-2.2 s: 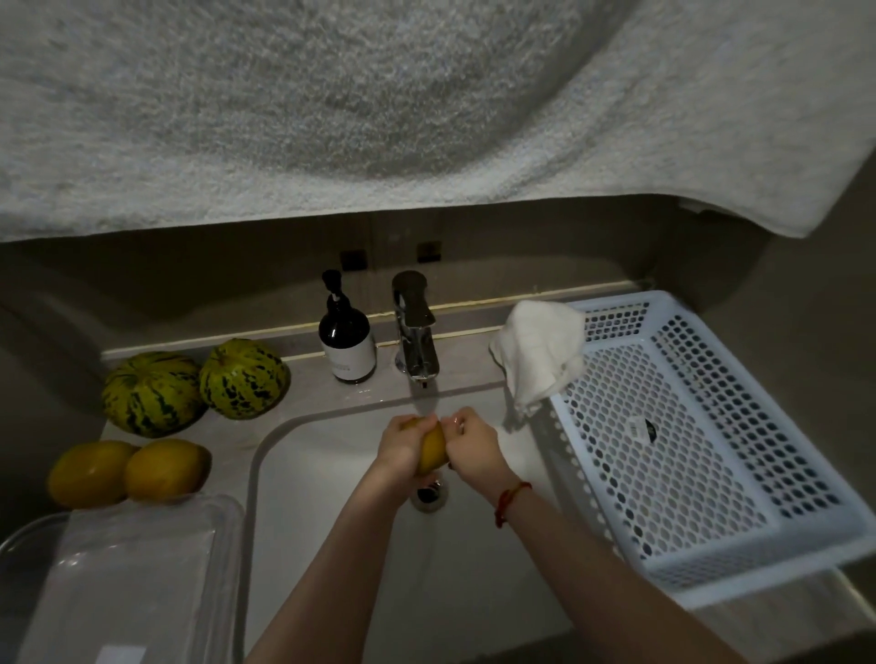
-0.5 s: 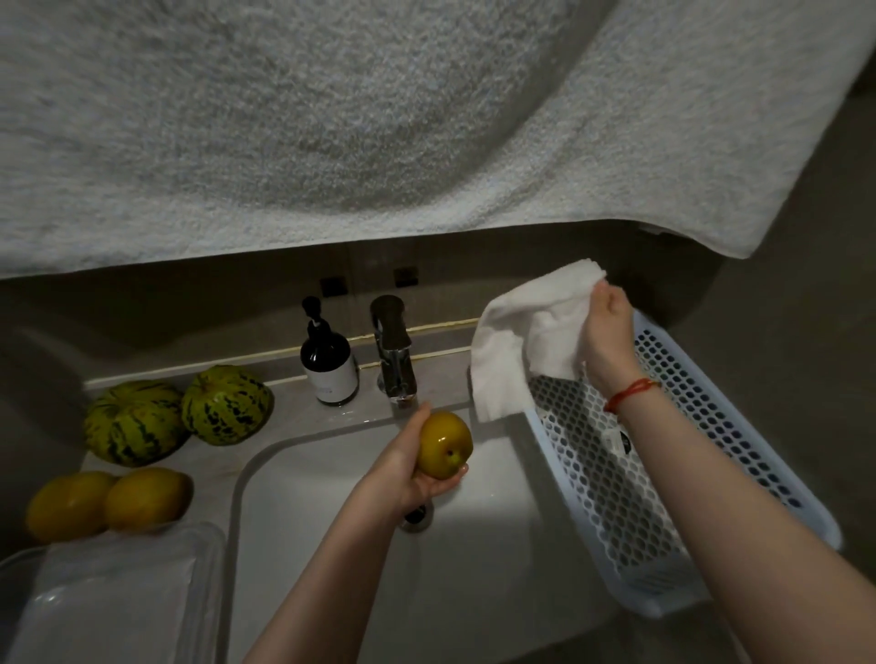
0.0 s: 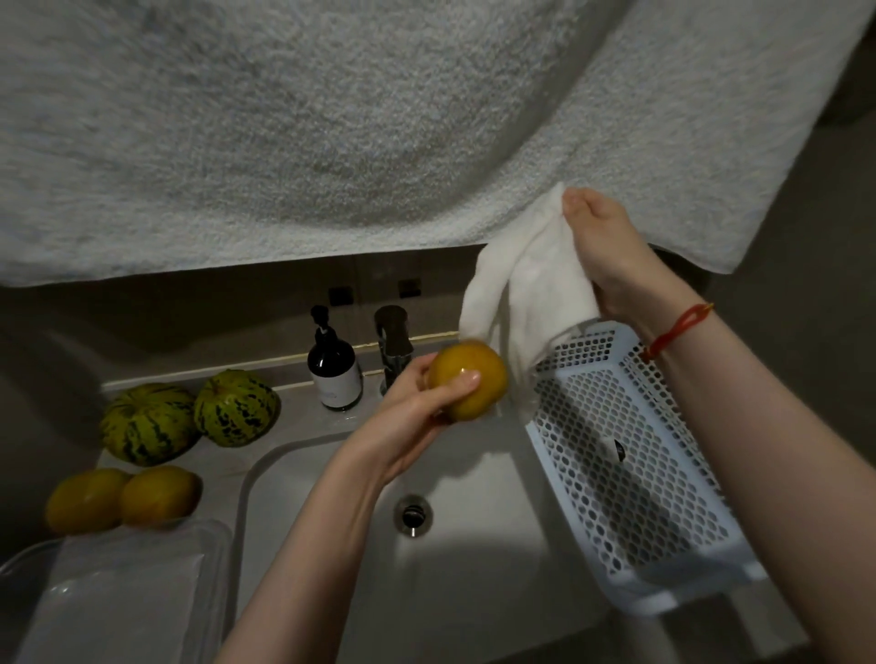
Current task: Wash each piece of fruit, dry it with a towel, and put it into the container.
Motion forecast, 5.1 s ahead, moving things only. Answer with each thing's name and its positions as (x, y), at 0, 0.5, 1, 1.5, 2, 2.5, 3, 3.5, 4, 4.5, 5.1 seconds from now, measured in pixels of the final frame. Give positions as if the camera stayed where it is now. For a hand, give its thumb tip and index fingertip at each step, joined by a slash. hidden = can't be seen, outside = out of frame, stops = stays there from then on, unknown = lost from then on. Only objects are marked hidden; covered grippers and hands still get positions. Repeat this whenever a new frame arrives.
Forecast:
yellow-orange round fruit: (467, 379) (417, 395) (417, 444) (395, 460) (409, 465) (408, 473) (406, 481) (404, 489) (399, 479) (396, 474) (397, 446)
small white cloth: (530, 292) (491, 350) (462, 438) (418, 471) (415, 497) (417, 463) (399, 498) (428, 440) (417, 455) (429, 424) (439, 428)
left hand: (476, 376)/(462, 349) (420, 396)/(420, 378) (435, 417)/(407, 415) (409, 423)/(420, 428) (364, 443)/(417, 455) (403, 430)/(425, 449) (391, 434)/(423, 444) (410, 437)/(442, 447) (415, 417)/(432, 446) (401, 421)/(426, 418) (388, 412)/(433, 428)
right hand: (565, 187)/(539, 204) (509, 267)/(483, 279) (467, 400)/(441, 386) (408, 421)/(404, 417) (437, 427)/(421, 427) (400, 451)/(408, 445) (393, 473)/(382, 453) (441, 424)/(424, 437) (404, 441)/(412, 428) (407, 424)/(410, 409) (416, 425)/(422, 405)

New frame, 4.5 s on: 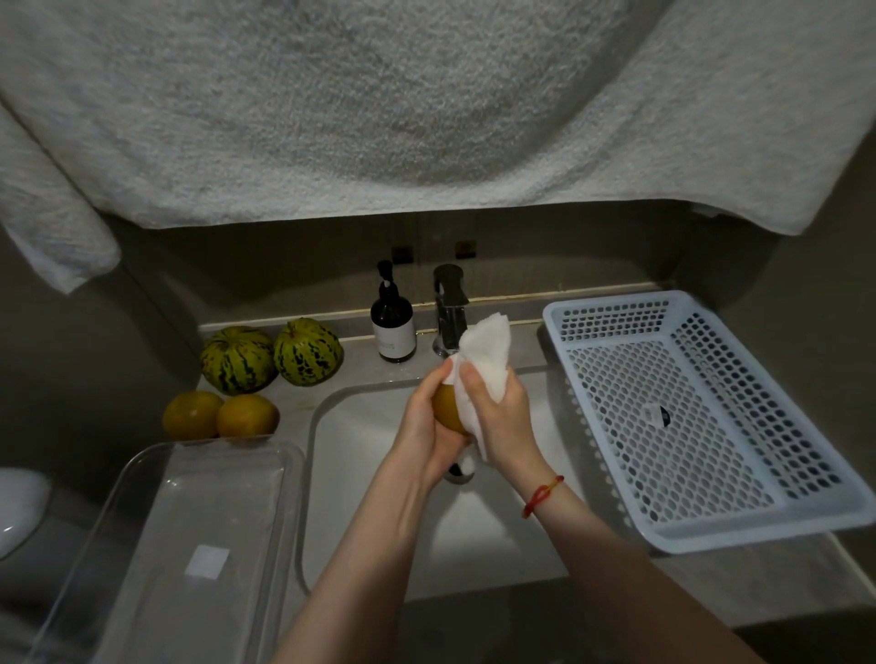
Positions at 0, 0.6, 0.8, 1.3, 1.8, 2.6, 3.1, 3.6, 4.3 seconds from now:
yellow-orange round fruit: (450, 407) (452, 384) (453, 399) (457, 396) (474, 379) (536, 323) (546, 342) (541, 348) (233, 473)
small white cloth: (482, 366) (490, 372) (477, 373) (505, 381) (540, 359) (595, 308) (588, 370) (577, 376) (577, 376)
left hand: (457, 361)/(479, 362) (446, 353)/(485, 372) (455, 365)/(480, 377) (449, 358)/(467, 368) (485, 346)/(487, 348) (545, 293)/(546, 309) (554, 303)/(535, 312) (539, 305)/(541, 318) (233, 489)/(221, 456)
right hand: (464, 360)/(465, 352) (471, 363)/(476, 351) (460, 371)/(472, 356) (529, 331)/(480, 343) (563, 308)/(531, 332) (619, 283)/(612, 281) (613, 360)/(626, 364) (551, 303)/(541, 296) (237, 506)/(228, 437)

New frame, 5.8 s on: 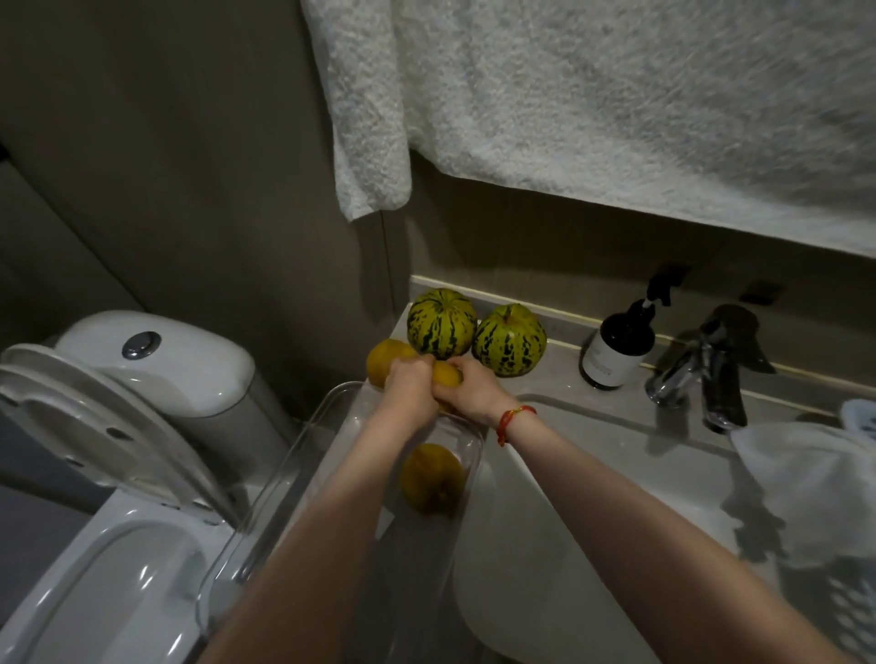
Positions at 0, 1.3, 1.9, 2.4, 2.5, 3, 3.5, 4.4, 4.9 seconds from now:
yellow-orange round fruit: (441, 376) (653, 460) (647, 457) (655, 454) (657, 454) (674, 453) (670, 458) stops
chrome faucet lever: (739, 338) (741, 340) (749, 335) (756, 331) (756, 331) (737, 327) (723, 325) stops
left hand: (426, 387)/(431, 360) (675, 442)/(659, 429) (665, 436)/(651, 428) (671, 435)/(656, 426) (671, 433)/(658, 422) (685, 424)/(677, 428) (663, 420)/(686, 441) (663, 422)/(687, 433) (674, 431)/(677, 427)
right hand: (424, 387)/(436, 372) (758, 350)/(741, 378) (764, 336)/(758, 355) (805, 376)/(759, 407) (793, 334)/(760, 375) (776, 330)/(766, 357) (683, 429)/(662, 440) (686, 439)/(676, 429) (674, 445)/(678, 425)

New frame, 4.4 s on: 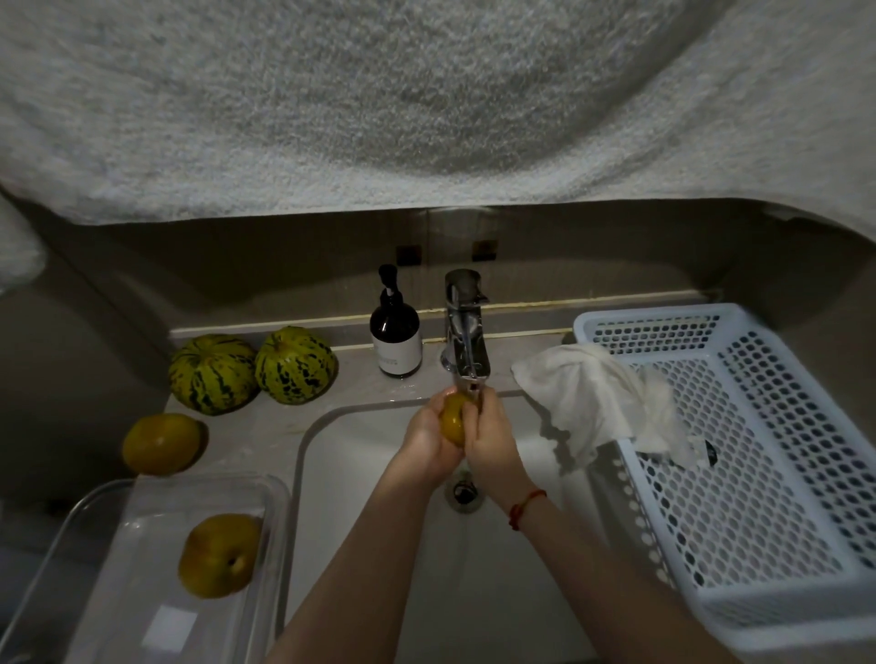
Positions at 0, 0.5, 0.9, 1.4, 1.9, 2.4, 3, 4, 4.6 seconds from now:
yellow-orange round fruit: (458, 418) (463, 421) (471, 424) (467, 420) (431, 420) (385, 342) (389, 328) (390, 327) (364, 416)
left hand: (448, 391)/(474, 392) (456, 397)/(465, 390) (455, 401)/(471, 403) (456, 393)/(458, 395) (413, 387)/(421, 391) (372, 319)/(372, 308) (382, 316)/(372, 294) (380, 306)/(380, 286) (353, 387)/(377, 387)
right hand: (468, 399)/(463, 392) (461, 408)/(465, 387) (496, 377)/(483, 397) (468, 307)/(491, 316) (459, 276)/(464, 294) (373, 273)/(397, 265) (388, 266)/(393, 268) (372, 262)/(388, 248) (357, 397)/(353, 388)

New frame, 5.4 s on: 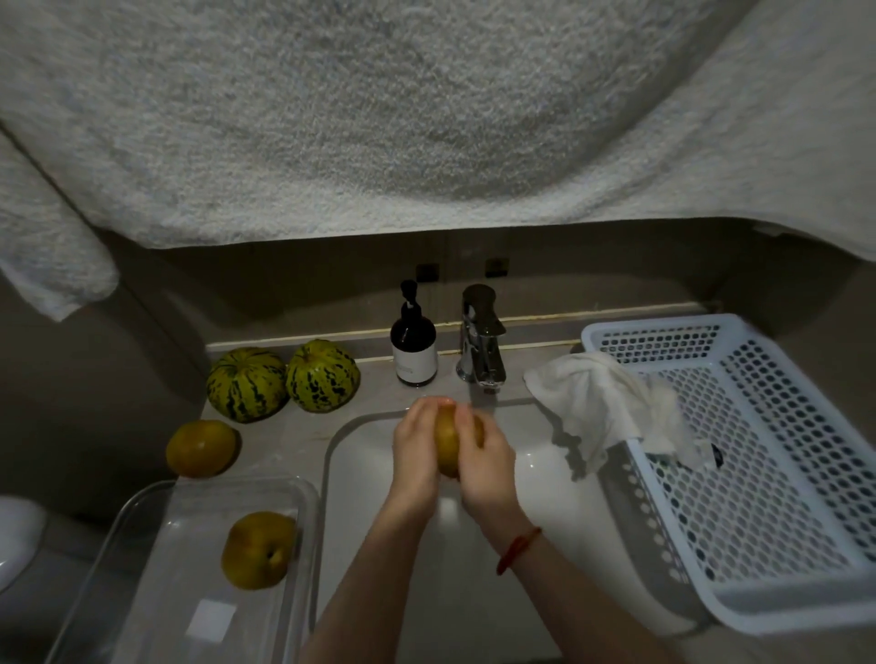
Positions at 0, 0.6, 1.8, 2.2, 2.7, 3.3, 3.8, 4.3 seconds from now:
yellow-orange round fruit: (453, 440) (468, 445) (445, 442) (450, 437) (457, 434) (480, 424) stops
left hand: (440, 396)/(453, 402) (478, 413)/(478, 410) (448, 407)/(438, 421) (452, 400)/(443, 418) (456, 400)/(447, 419) (470, 393)/(493, 401) (475, 398)/(485, 412) (465, 397)/(480, 398)
right hand: (457, 404)/(448, 414) (472, 405)/(454, 417) (509, 338)/(490, 350) (495, 336)/(487, 332) (491, 331)/(489, 325) (478, 395)/(471, 405) (475, 398)/(469, 401) (470, 402)/(469, 403)

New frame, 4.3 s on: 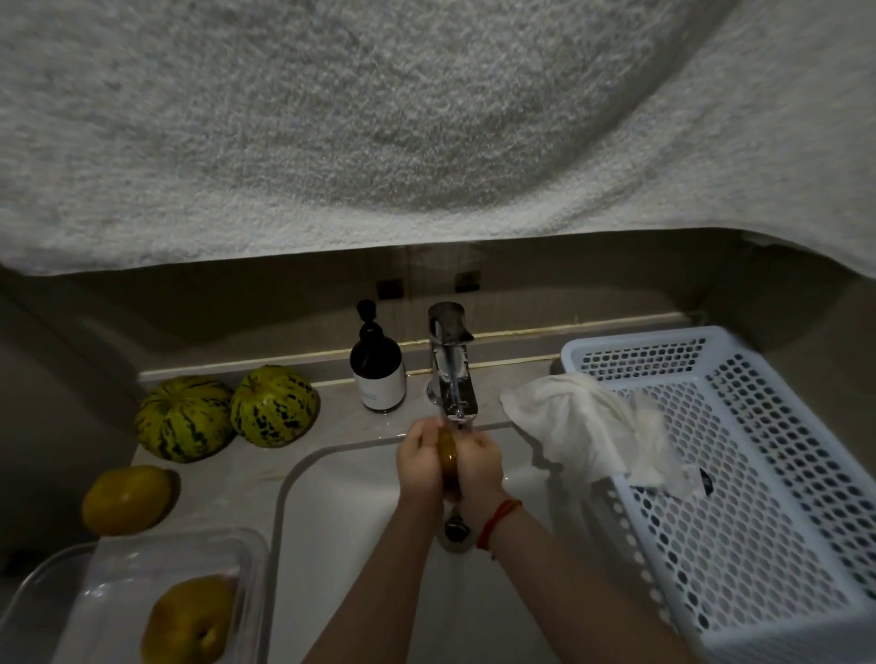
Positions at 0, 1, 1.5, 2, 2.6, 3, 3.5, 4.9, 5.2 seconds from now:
yellow-orange round fruit: (448, 456) (466, 452) (458, 451) (452, 456) (449, 447) (452, 451) (459, 458) (455, 464) (464, 475)
left hand: (435, 427)/(451, 429) (448, 420)/(466, 427) (452, 431)/(458, 427) (438, 424)/(451, 417) (444, 422)/(446, 406) (441, 421)/(453, 418) (448, 416)/(463, 436) (455, 426)/(456, 444) (469, 445)/(458, 455)
right hand: (442, 431)/(440, 432) (465, 418)/(444, 438) (452, 439)/(446, 427) (468, 413)/(450, 435) (446, 427)/(442, 414) (464, 418)/(452, 447) (492, 411)/(474, 423) (479, 342)/(479, 369) (582, 396)/(606, 366)

